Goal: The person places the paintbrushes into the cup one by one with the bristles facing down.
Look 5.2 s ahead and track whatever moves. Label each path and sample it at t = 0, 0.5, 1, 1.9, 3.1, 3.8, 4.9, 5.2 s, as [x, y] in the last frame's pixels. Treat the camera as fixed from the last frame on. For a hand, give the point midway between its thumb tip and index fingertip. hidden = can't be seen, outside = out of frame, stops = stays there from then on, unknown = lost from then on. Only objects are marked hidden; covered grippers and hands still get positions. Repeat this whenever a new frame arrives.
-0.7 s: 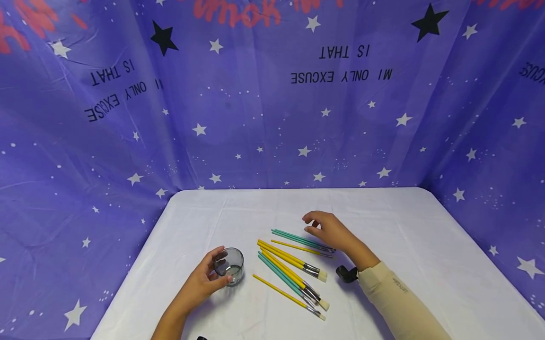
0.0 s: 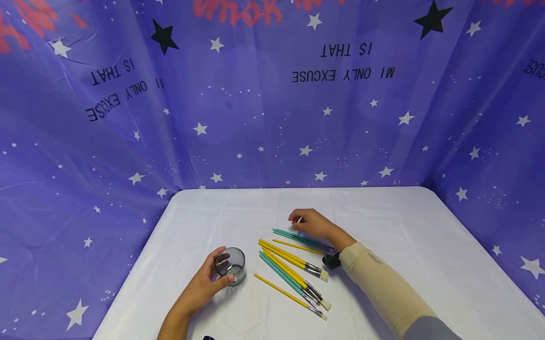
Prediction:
thin teal paintbrush: [304, 238] [304, 238] [303, 238] [303, 238] [299, 232] [278, 232] [255, 217] [247, 225]
right hand: [291, 225] [286, 229] [284, 233] [285, 232] [282, 223] [268, 210] [262, 193] [253, 201]

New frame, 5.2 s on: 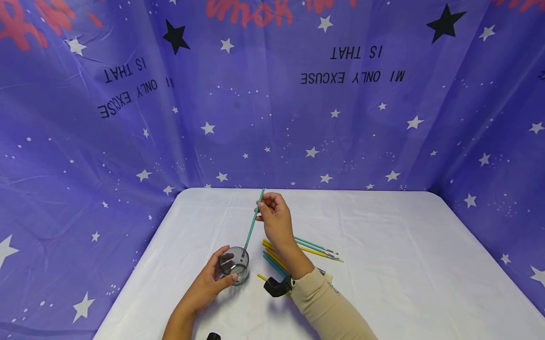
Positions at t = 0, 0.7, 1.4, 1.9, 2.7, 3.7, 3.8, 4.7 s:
thin teal paintbrush: [253, 225] [240, 241] stops
thin teal paintbrush: [307, 242] [307, 242] [307, 242] [307, 242] [307, 242] [305, 241] [305, 240] [294, 236]
right hand: [259, 201] [242, 220] [248, 231] [266, 234] [295, 235] [296, 238] [296, 238] [284, 229]

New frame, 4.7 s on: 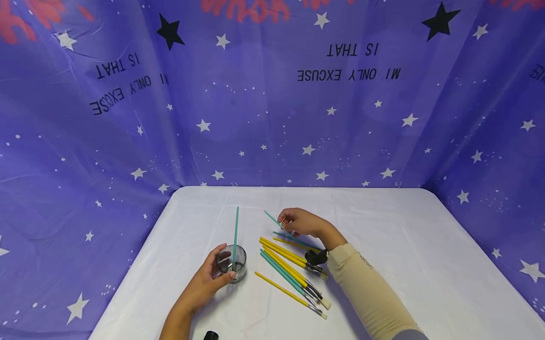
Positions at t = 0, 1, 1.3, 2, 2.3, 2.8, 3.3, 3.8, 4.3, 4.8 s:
thin teal paintbrush: [291, 234] [268, 233] [261, 230] [252, 218] [243, 230] [237, 238] stops
right hand: [281, 227] [265, 218] [261, 216] [253, 209] [244, 219] [237, 228] [241, 228] [264, 222] [280, 226] [290, 234]

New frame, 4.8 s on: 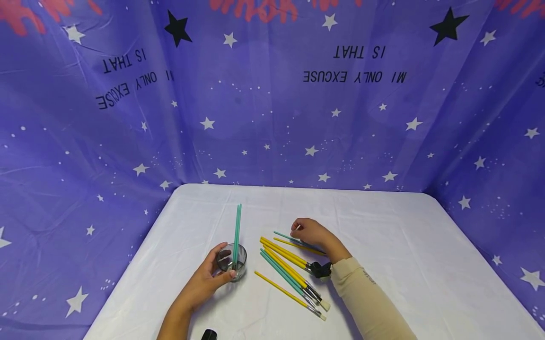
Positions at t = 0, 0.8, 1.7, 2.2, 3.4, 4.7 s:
thin teal paintbrush: [302, 244] [303, 242] [302, 239] [302, 236] [277, 238] [252, 221]
right hand: [291, 234] [294, 241] [295, 237] [294, 231] [271, 223] [254, 210]

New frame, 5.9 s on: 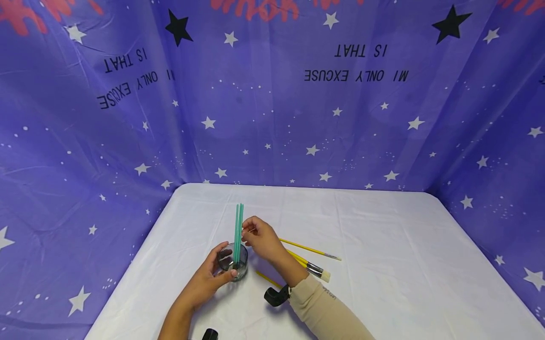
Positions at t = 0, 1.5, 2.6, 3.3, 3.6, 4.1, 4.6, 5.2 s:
thin yellow paintbrush: [308, 248] [308, 248] [305, 245] [300, 237] [296, 236] [286, 236] [275, 230] [263, 220]
right hand: [241, 232] [288, 236] [293, 240] [288, 229] [285, 227] [278, 221] [271, 213] [265, 203]

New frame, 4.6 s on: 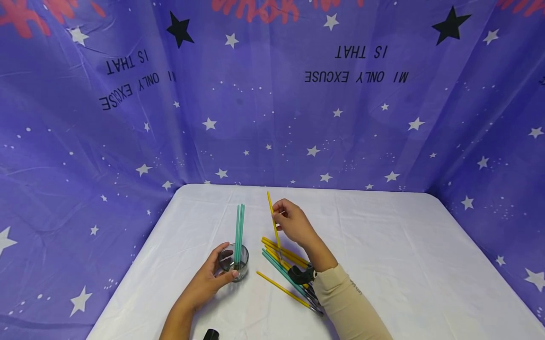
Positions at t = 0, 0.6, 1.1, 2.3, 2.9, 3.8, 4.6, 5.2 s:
thin yellow paintbrush: [276, 230] [264, 220] [262, 211] [244, 237] stops
right hand: [272, 214] [266, 204] [265, 197] [244, 225] [250, 231] [276, 237] [280, 249] [281, 246]

